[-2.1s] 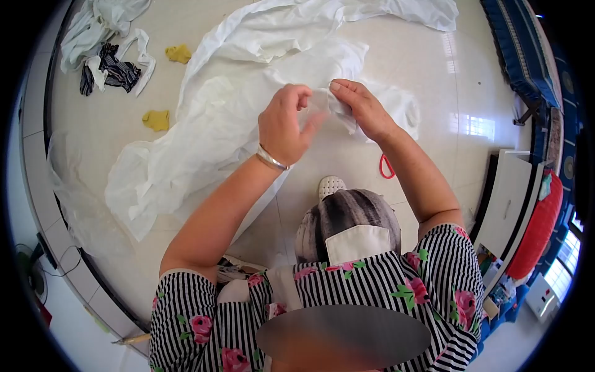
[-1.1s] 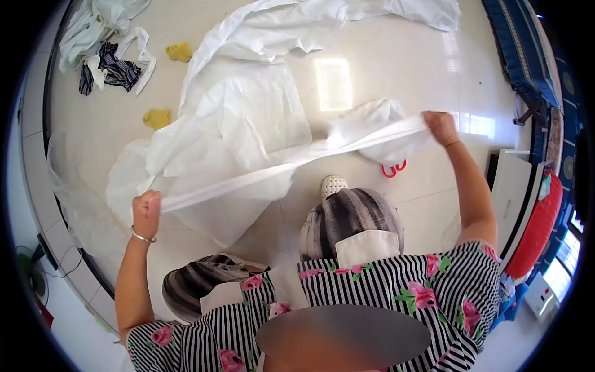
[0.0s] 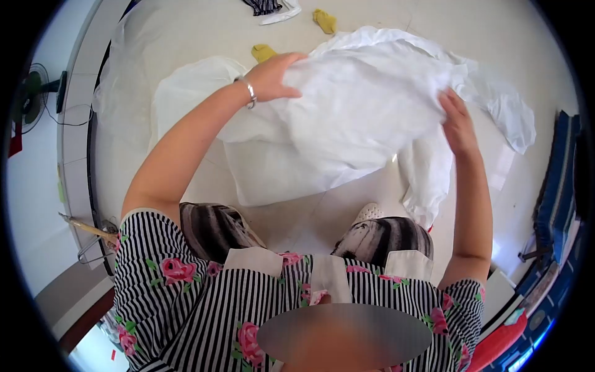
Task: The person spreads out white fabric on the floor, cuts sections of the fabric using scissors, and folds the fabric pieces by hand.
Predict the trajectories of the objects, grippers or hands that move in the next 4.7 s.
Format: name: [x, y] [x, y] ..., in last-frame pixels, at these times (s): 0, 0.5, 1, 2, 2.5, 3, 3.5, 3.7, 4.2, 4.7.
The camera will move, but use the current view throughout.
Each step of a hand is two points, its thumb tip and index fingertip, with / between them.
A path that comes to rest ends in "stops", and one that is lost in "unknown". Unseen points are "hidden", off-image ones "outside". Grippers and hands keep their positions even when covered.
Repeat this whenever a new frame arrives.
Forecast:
white fabric piece: [209, 98] [233, 98] [238, 97] [207, 110] [208, 95] [216, 94] [233, 94] [236, 96] [244, 104] [221, 139]
left hand: [298, 89]/[306, 58] [325, 98]/[325, 96] [335, 100]/[337, 95] [132, 120]/[130, 118] [362, 81]/[371, 52] [274, 94]/[284, 87] [309, 107]/[317, 105] [322, 103]/[328, 98] [212, 127]/[220, 114] [162, 104]/[161, 95]
right hand: [443, 97]/[441, 88] [503, 145]/[512, 142] [356, 94]/[356, 103] [539, 207]/[538, 212] [363, 90]/[355, 82] [498, 143]/[494, 133] [340, 112]/[341, 90] [342, 98]/[349, 105] [484, 144]/[484, 150] [517, 143]/[514, 142]

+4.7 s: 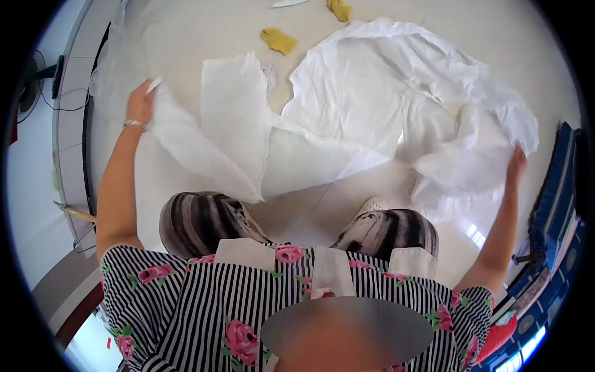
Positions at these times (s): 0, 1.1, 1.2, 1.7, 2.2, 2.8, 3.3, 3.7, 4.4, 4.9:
white fabric piece: [214, 126] [269, 44] [299, 34] [357, 72] [366, 76] [353, 88] [261, 53] [234, 87] [218, 16] [146, 68]
white fabric piece: [460, 163] [458, 164] [455, 162] [446, 152] [449, 139] [417, 159] [401, 155] [401, 155] [452, 148] [453, 198]
left hand: [152, 89]/[151, 79] [225, 24]/[231, 23] [277, 12]/[281, 10] [376, 78]/[373, 75] [424, 122]/[424, 112] [362, 86]/[360, 75] [204, 21]/[201, 21] [159, 80]/[157, 74] outside [107, 54]/[111, 53]
right hand: [518, 146]/[514, 145] [473, 149]/[478, 149] [466, 145]/[475, 142] [450, 142]/[453, 138] [445, 138]/[447, 123] [406, 142]/[416, 124] [414, 98]/[434, 57] [395, 61]/[403, 71] [463, 156]/[468, 153] [494, 216]/[492, 220]

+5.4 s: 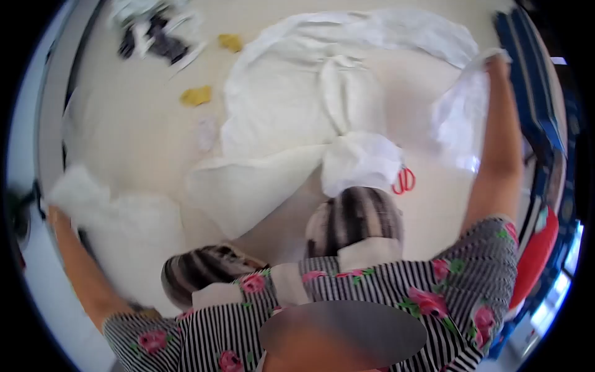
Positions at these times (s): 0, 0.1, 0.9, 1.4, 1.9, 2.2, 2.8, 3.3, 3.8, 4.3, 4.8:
white fabric piece: [121, 228] [100, 194] [161, 157] [155, 163] [170, 159] [177, 164] [180, 170] [162, 199] [152, 207] [143, 212] [143, 212]
white fabric piece: [460, 112] [457, 59] [334, 86] stops
left hand: [53, 194]/[56, 199] [36, 192]/[41, 200] [175, 233]/[171, 211] [186, 215]/[179, 201] [181, 228]/[186, 225] [194, 243]/[195, 245] [193, 225]/[190, 219] [154, 248]/[150, 249] [196, 234]/[189, 230] [189, 218]/[176, 202] [181, 229]/[173, 215]
right hand: [484, 61]/[486, 61] [482, 43]/[485, 39] [422, 116]/[423, 98] [206, 161]/[203, 146] [192, 150]/[204, 148] [205, 141]/[214, 137] [209, 146]/[217, 142] [193, 174]/[199, 167] [195, 167]/[193, 158] [205, 191]/[204, 183] [222, 150]/[223, 136]

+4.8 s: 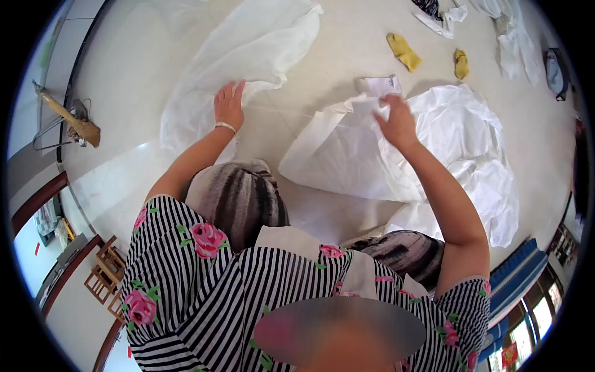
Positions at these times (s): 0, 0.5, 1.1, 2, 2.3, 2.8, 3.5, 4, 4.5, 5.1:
white fabric piece: [242, 60] [257, 76] [355, 66] [355, 66] [355, 66] [355, 66] [355, 66] [355, 66] hidden hidden
white fabric piece: [483, 181] [483, 181] [483, 181] [491, 203] [506, 205] [453, 181] [346, 85] [288, 98] [245, 107] [294, 107]
left hand: [235, 103]/[244, 85] [244, 132]/[250, 131] [261, 128]/[263, 110] [418, 144]/[431, 135] [442, 138]/[429, 127] [424, 138]/[416, 140] [180, 29]/[182, 23] [225, 145]/[228, 146] [191, 168]/[176, 162] [250, 154]/[251, 155]
right hand: [373, 113]/[381, 104] [310, 67]/[303, 74] [382, 88]/[383, 87] [459, 177]/[469, 177] [448, 174]/[453, 171] [430, 207]/[424, 212] [446, 67]/[440, 50] [342, 85]/[346, 73] [289, 41]/[292, 17] [421, 104]/[424, 92]

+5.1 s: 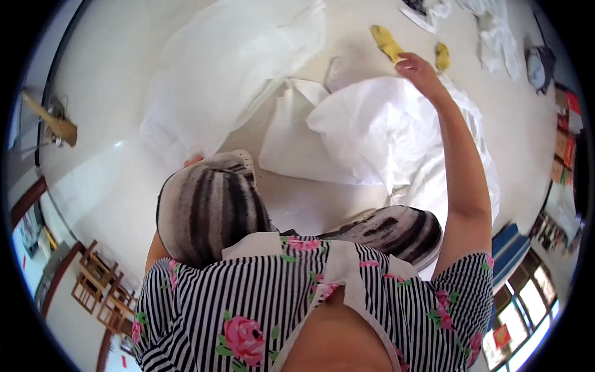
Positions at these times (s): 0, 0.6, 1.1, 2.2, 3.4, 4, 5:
red-handled scissors: [380, 228] [380, 228] [380, 228] [380, 228] [380, 228] [420, 214] [450, 123]
white fabric piece: [372, 126] [373, 116] [352, 68] [282, 7] [368, 75] [387, 70] [380, 78]
left hand: [208, 146]/[209, 148] [305, 72]/[305, 33] outside unknown
right hand: [397, 69]/[399, 57] [377, 66]/[375, 61] [378, 99]/[376, 74] [350, 58]/[346, 50] [420, 219]/[420, 221] [413, 213]/[415, 210] [478, 127]/[433, 125]

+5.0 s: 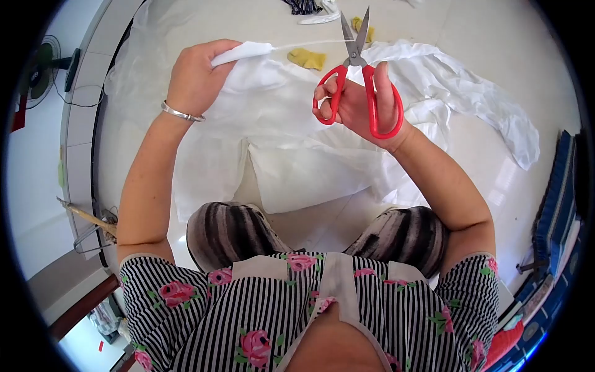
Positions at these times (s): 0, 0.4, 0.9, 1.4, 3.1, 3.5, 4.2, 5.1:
red-handled scissors: [356, 79] [354, 94] [344, 96] [350, 86] hidden [309, 72] [216, 67] [291, 63]
white fabric piece: [256, 98] [258, 95] [256, 93] [264, 101] hidden [131, 94] [161, 143] [216, 150]
right hand: [387, 56]/[337, 96] [399, 72]/[343, 127] [381, 68]/[334, 125] [359, 62]/[354, 107] unknown

